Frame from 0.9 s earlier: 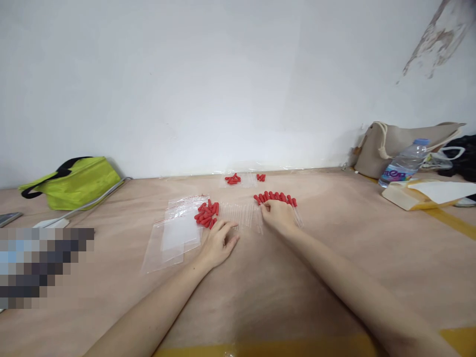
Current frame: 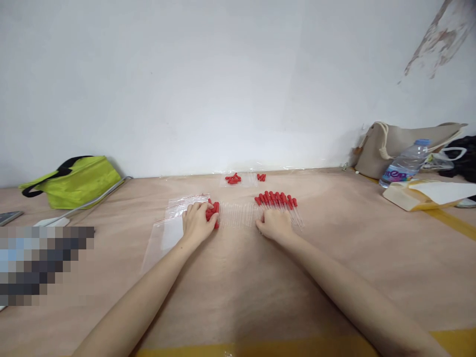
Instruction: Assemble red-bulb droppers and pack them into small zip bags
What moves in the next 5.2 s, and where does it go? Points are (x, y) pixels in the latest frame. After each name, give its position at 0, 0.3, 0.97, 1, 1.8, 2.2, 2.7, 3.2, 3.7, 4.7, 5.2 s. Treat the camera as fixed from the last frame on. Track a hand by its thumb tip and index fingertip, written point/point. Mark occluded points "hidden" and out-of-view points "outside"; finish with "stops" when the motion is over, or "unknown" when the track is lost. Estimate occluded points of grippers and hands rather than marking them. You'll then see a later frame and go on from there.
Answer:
red rubber bulb: hidden (209, 202) (234, 227) (236, 230) (236, 233) (240, 242) (237, 245) (236, 238) (266, 201) hidden hidden
clear dropper tube: hidden (259, 220) (264, 221) (263, 224) (253, 234) (254, 239) (254, 242) (253, 240) (272, 214) hidden hidden
left hand: (216, 214)/(213, 210) (217, 203)/(212, 203) (235, 228)/(236, 224) (237, 232)/(238, 226) (240, 235)/(243, 235) (243, 242)/(246, 245) (245, 247)/(243, 249) (240, 239)/(243, 234) (237, 239)/(239, 226) (210, 211)/(209, 213) (212, 203)/(209, 206)
right hand: (260, 219)/(264, 222) (259, 219)/(261, 220) (266, 222)/(261, 223) (265, 225)/(261, 226) (260, 235)/(255, 238) (261, 239)/(259, 242) (257, 241)/(255, 245) (256, 240)/(258, 242) (267, 207)/(271, 215) (258, 216)/(261, 219) (263, 213)/(265, 216)

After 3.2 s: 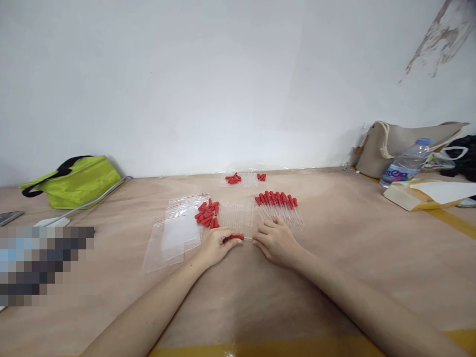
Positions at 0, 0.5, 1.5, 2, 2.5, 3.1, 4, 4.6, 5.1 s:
red rubber bulb: (237, 238) (267, 200) hidden hidden hidden hidden hidden hidden hidden
clear dropper tube: (254, 240) (272, 213) hidden hidden hidden hidden hidden hidden hidden
red rubber bulb: hidden hidden hidden (210, 203) (240, 242) (274, 257) (235, 229) (238, 232) (238, 241)
clear dropper tube: hidden hidden (256, 219) (260, 213) (261, 224) (261, 225) (260, 226) (254, 232) (255, 238)
left hand: (241, 239)/(243, 234) (238, 238)/(239, 226) (210, 211)/(210, 212) (212, 203)/(209, 206) (231, 243)/(234, 240) (266, 261)/(256, 248) (235, 232)/(238, 229) (240, 234)/(244, 232) (244, 241)/(246, 243)
right hand: (256, 239)/(258, 242) (267, 207)/(271, 214) (258, 216)/(261, 218) (263, 212)/(266, 215) (267, 228)/(266, 229) (266, 228)/(260, 227) (264, 229)/(260, 229) (259, 235)/(254, 234) (260, 236)/(253, 238)

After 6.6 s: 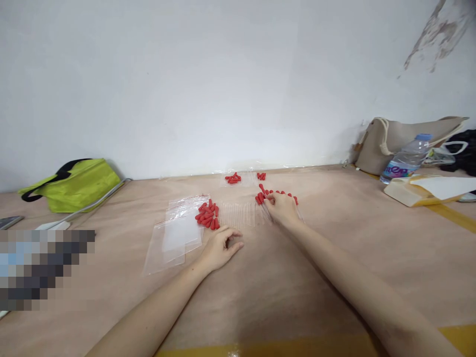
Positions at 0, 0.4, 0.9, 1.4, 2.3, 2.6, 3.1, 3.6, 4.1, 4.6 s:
red rubber bulb: hidden hidden hidden hidden hidden hidden (214, 226) (236, 222) (240, 229) (238, 234)
clear dropper tube: hidden hidden hidden hidden (255, 216) (254, 214) (267, 222) (265, 223) (257, 228) (255, 234)
left hand: (242, 244)/(243, 237) (242, 244)/(244, 240) (242, 244)/(244, 241) (243, 244)/(245, 242) (243, 244)/(244, 241) (242, 243)/(244, 241) (222, 230)/(216, 225) (231, 223)/(230, 222) (241, 233)/(242, 227) (242, 236)/(243, 235)
right hand: (268, 199)/(267, 199) (266, 202)/(269, 203) (257, 208)/(259, 210) (261, 211)/(265, 214) (258, 215)/(261, 215) (257, 214)/(258, 217) (275, 225)/(273, 227) (272, 225)/(266, 222) (264, 232)/(256, 230) (261, 238)/(251, 235)

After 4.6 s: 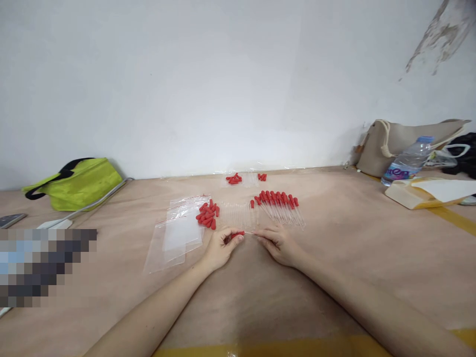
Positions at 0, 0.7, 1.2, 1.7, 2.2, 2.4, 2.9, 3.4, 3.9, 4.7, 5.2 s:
red rubber bulb: (239, 234) (240, 243) (241, 245) (259, 207) (259, 199) (259, 200) hidden hidden hidden hidden hidden
clear dropper tube: (255, 234) (256, 241) (257, 243) (270, 220) (265, 212) hidden hidden hidden hidden hidden hidden
red rubber bulb: hidden hidden hidden hidden hidden hidden hidden (209, 207) (213, 206) (234, 230) (237, 232)
clear dropper tube: hidden hidden hidden hidden hidden hidden hidden hidden (249, 214) (260, 223) (254, 233)
left hand: (242, 236)/(244, 235) (247, 246)/(248, 247) (248, 247)/(249, 246) (242, 241)/(243, 226) (243, 242)/(247, 241) (244, 242)/(247, 242) (232, 229)/(231, 231) (214, 208)/(213, 206) (218, 209)/(216, 207) (239, 231)/(235, 230) (240, 229)/(240, 233)
right hand: (261, 239)/(251, 235) (265, 242)/(257, 245) (262, 243)/(255, 245) (270, 220)/(270, 226) (267, 206)/(269, 211) (264, 208)/(269, 213) (257, 210)/(262, 216) (252, 212)/(253, 214) (250, 212)/(253, 211) (270, 227)/(262, 225) (262, 236)/(256, 237)

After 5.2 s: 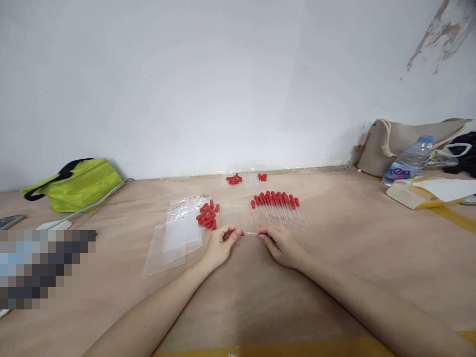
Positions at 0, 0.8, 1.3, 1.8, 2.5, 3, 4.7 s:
red rubber bulb: (238, 233) (240, 240) (239, 245) (238, 243) (263, 198) hidden hidden
clear dropper tube: (255, 234) (256, 239) (256, 242) (255, 243) (269, 210) hidden hidden
clear dropper tube: hidden hidden hidden hidden hidden (250, 215) (266, 225)
left hand: (241, 230)/(241, 233) (246, 242)/(246, 243) (247, 247)/(247, 245) (247, 250)/(246, 245) (244, 250)/(243, 246) (245, 250)/(244, 247) (212, 193)/(211, 199)
right hand: (263, 237)/(258, 238) (261, 239)/(256, 242) (261, 243)/(256, 246) (258, 244)/(255, 245) (268, 206)/(269, 203) (251, 211)/(254, 212) (275, 228)/(268, 226)

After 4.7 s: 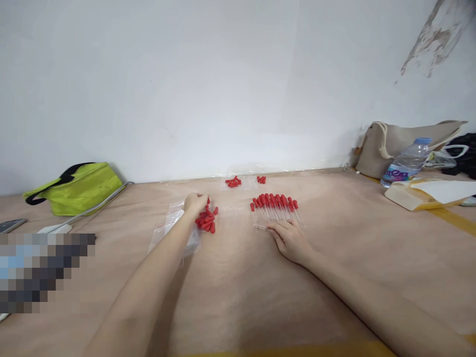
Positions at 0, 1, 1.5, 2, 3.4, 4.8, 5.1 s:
red rubber bulb: (207, 202) (233, 240) (238, 245) (237, 248) (275, 192) (275, 202) hidden
clear dropper tube: (264, 228) (249, 237) (253, 241) (253, 244) (283, 206) (282, 215) hidden
left hand: (210, 196)/(209, 202) (236, 242)/(239, 242) (241, 246)/(245, 248) (243, 250)/(245, 252) (238, 249)/(243, 246) (238, 249)/(243, 246) (236, 243)/(239, 242)
right hand: (273, 231)/(266, 229) (257, 240)/(252, 240) (258, 242)/(253, 244) (260, 246)/(254, 247) (280, 204)/(279, 207) (275, 207)/(276, 203) (263, 214)/(263, 216)

